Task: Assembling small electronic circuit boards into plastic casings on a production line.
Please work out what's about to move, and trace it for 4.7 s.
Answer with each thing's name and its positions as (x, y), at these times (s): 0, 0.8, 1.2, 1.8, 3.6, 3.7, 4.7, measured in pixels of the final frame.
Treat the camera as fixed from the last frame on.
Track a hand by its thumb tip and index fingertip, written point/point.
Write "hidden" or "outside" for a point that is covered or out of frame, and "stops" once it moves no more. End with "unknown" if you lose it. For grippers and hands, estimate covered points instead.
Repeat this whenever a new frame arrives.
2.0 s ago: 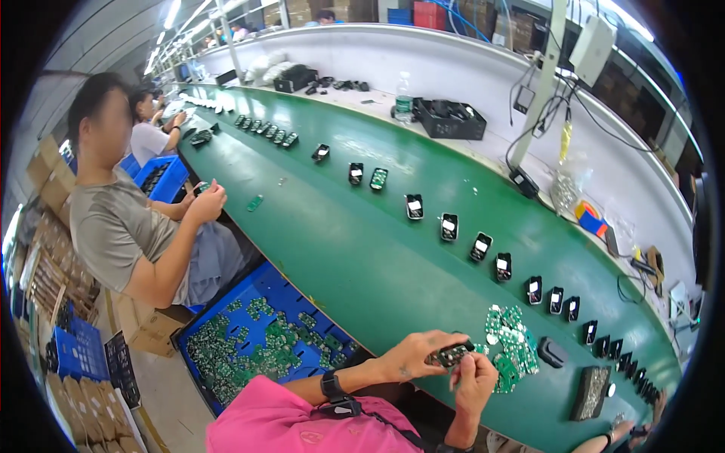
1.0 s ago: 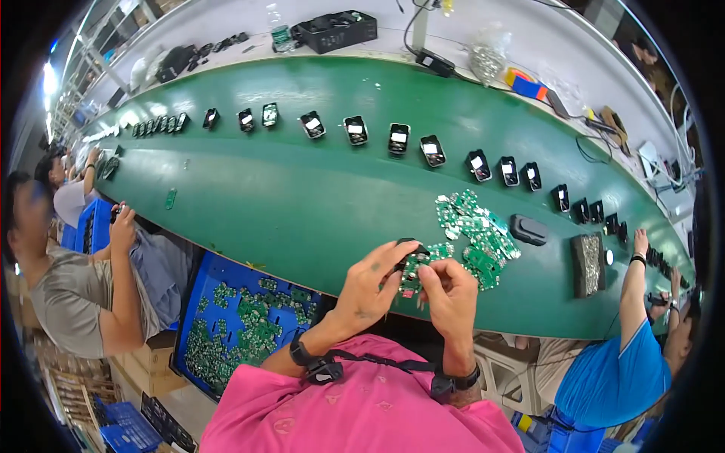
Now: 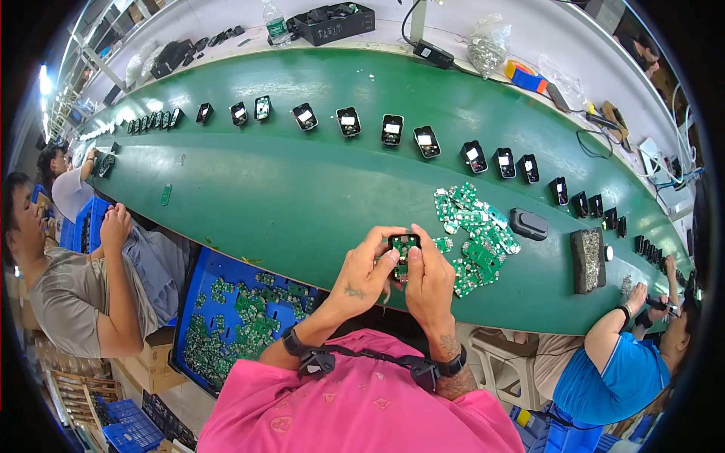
black plastic casing: (403, 255) (356, 243) (220, 142) (218, 109) (205, 114) stops
green circuit board: (403, 256) (356, 244) (220, 142) (218, 109) (205, 113) stops
green circuit board: (442, 243) (442, 243) (442, 243) (442, 243) (357, 236) (357, 235) (378, 236)
left hand: (393, 253)/(400, 231) (380, 243)/(386, 220) (225, 143)/(225, 141) (223, 113)/(216, 99) (339, 259)/(339, 254) (336, 257)/(335, 253) (352, 257)/(352, 240)
right hand: (411, 250)/(415, 227) (397, 234)/(397, 212) (363, 247)/(369, 231) (368, 255)/(371, 243) (378, 239)/(381, 255) (377, 234)/(381, 251) (396, 237)/(397, 248)

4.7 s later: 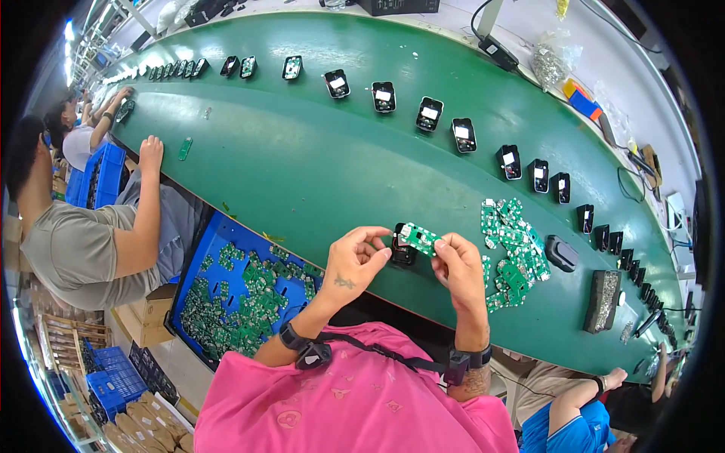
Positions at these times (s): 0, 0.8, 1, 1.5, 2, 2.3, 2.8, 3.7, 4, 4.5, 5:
black plastic casing: (403, 246) (403, 246) (410, 245) (415, 246) (418, 252) (429, 256) (421, 255) (427, 248) (431, 246) (434, 245) (438, 245)
green circuit board: (420, 239) (403, 242) (406, 244) (407, 252) (410, 257) (416, 262) (411, 263) (424, 265) (429, 264) (432, 262) (446, 257)
left hand: (385, 253)/(387, 234) (386, 251)/(387, 216) (399, 255)/(407, 223) (404, 257)/(418, 230) (410, 261)/(415, 230) (420, 264)/(425, 232) (412, 268)/(417, 234) (412, 268)/(426, 228) (416, 267)/(430, 226) (420, 266)/(432, 224) (422, 266)/(441, 232)
right hand: (436, 241)/(435, 253) (421, 245)/(427, 253) (420, 248)/(429, 253) (420, 252)/(425, 248) (426, 264)/(432, 254) (428, 259)/(430, 252) (418, 265)/(422, 264) (431, 274)/(438, 270) (434, 273)/(439, 270) (439, 270)/(443, 270) (442, 271)/(446, 269)

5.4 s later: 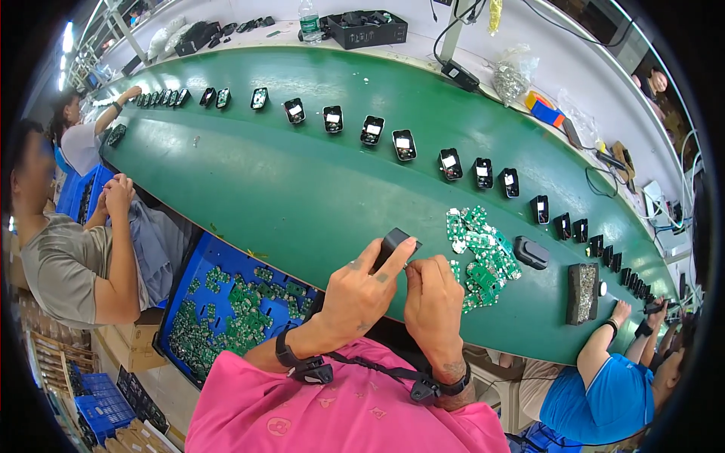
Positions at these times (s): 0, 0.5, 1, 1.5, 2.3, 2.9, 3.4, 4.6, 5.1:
black plastic casing: (398, 246) (397, 246) (398, 249) (400, 262) (416, 273) (431, 260) (431, 266) (430, 260) (435, 259)
green circuit board: (410, 256) (403, 261) (407, 261) (398, 265) (412, 283) (432, 268) (433, 269) (429, 263) (434, 260)
left hand: (388, 271)/(408, 241) (388, 272)/(400, 235) (390, 274)/(405, 243) (396, 279)/(401, 241) (397, 274)/(411, 241) (406, 266)/(415, 230) (408, 269)/(419, 237) (411, 258)/(417, 235) (413, 251)/(422, 227)
right hand: (411, 272)/(413, 271) (407, 272)/(411, 273) (406, 274)/(408, 274) (410, 262)/(415, 266) (407, 276)/(412, 286) (428, 262)/(428, 271) (428, 263)/(432, 276) (429, 256)/(433, 247) (430, 249)/(435, 227)

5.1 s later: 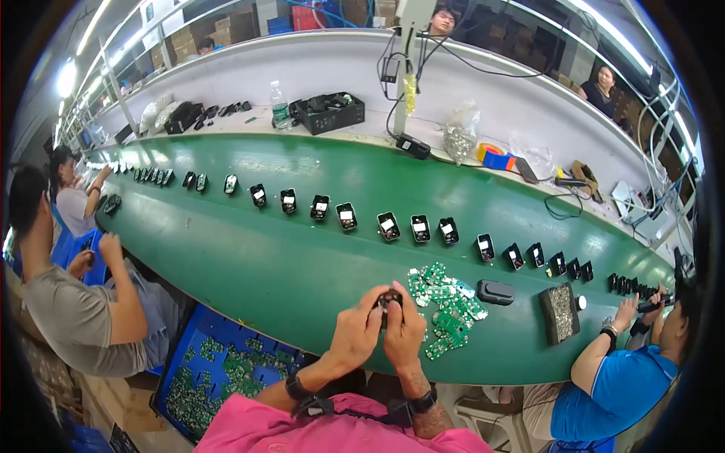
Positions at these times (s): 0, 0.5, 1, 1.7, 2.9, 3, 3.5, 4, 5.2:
black plastic casing: (390, 305) (248, 210) (218, 184) (212, 181) stops
green circuit board: (389, 306) (248, 210) (218, 183) (212, 180) stops
black plastic casing: (288, 200) (288, 200) (288, 200) (287, 198) (369, 315) stops
green circuit board: hidden hidden hidden hidden (435, 330) (397, 343) (361, 336) (358, 319) (368, 312)
left hand: (379, 305)/(385, 285) (236, 211)/(236, 207) (211, 183)/(211, 180) (291, 209)/(281, 187) (351, 342)/(355, 334) (359, 343)/(368, 344) (342, 332)/(349, 338) (326, 320)/(333, 317) (373, 318)/(376, 290)
right hand: (394, 302)/(397, 283) (352, 319)/(357, 308) (358, 322)/(365, 316) (347, 321)/(354, 315) (444, 335)/(448, 336) (419, 350)/(421, 346) (378, 343)/(378, 340) (366, 317)/(372, 323) (379, 314)/(381, 304)

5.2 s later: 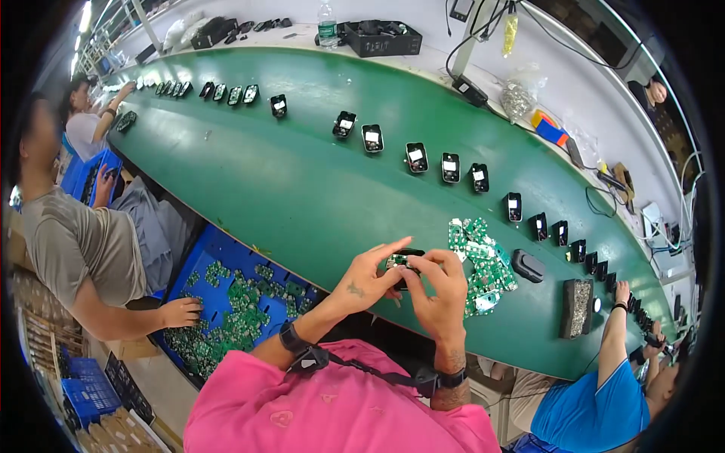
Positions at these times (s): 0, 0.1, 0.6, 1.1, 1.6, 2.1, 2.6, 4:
black plastic casing: (407, 266) (405, 270) (408, 260) (407, 265) (404, 256) (409, 259) (414, 265) (421, 270)
green circuit board: (400, 263) (399, 270) (396, 269) (395, 275) (406, 269) (411, 272) (414, 279) (423, 286)
left hand: (404, 270)/(411, 239) (406, 275)/(413, 243) (408, 277)/(411, 243) (403, 284)/(409, 246) (398, 278)/(402, 235) (401, 284)/(409, 234) (403, 288)/(415, 238) (405, 295)/(431, 251)
right hand: (413, 267)/(418, 258) (407, 274)/(410, 261) (409, 272)/(411, 266) (409, 271)/(414, 266) (418, 281)/(421, 277) (420, 282)/(422, 282) (420, 289)/(423, 289) (425, 293)/(427, 298)

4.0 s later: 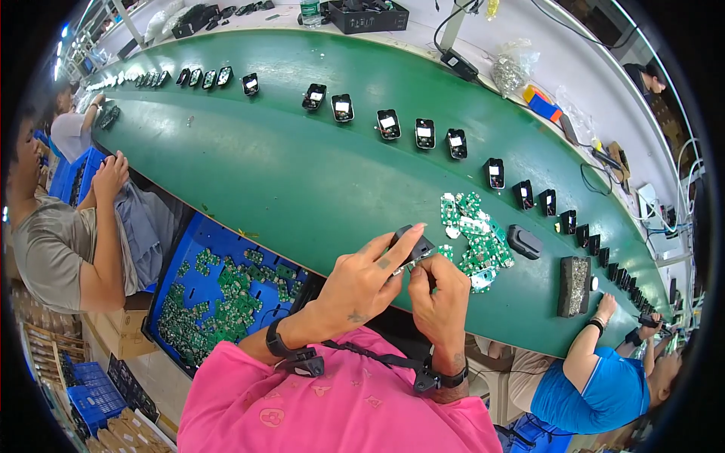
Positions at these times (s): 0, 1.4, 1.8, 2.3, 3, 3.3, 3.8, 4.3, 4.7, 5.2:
black plastic casing: (411, 243) (389, 280) (395, 272) (410, 260) (412, 259) (415, 261) (413, 263) stops
green circuit board: (415, 262) (389, 298) (396, 294) (409, 274) (412, 262) stops
left hand: (396, 271)/(421, 224) (387, 297)/(392, 252) (382, 280)/(393, 239) (390, 273)/(411, 238) (401, 270)/(416, 237) (403, 272)/(417, 237) (404, 267)/(416, 242) (401, 268)/(417, 237) (402, 271)/(416, 244) (404, 271)/(417, 246)
right hand: (417, 269)/(420, 274) (402, 285)/(398, 297) (405, 277)/(402, 284) (418, 266)/(421, 274) (419, 258)/(428, 259) (421, 256)/(425, 255) (421, 256)/(422, 252) (420, 258)/(423, 253) (422, 261)/(423, 252) (425, 262)/(426, 247)

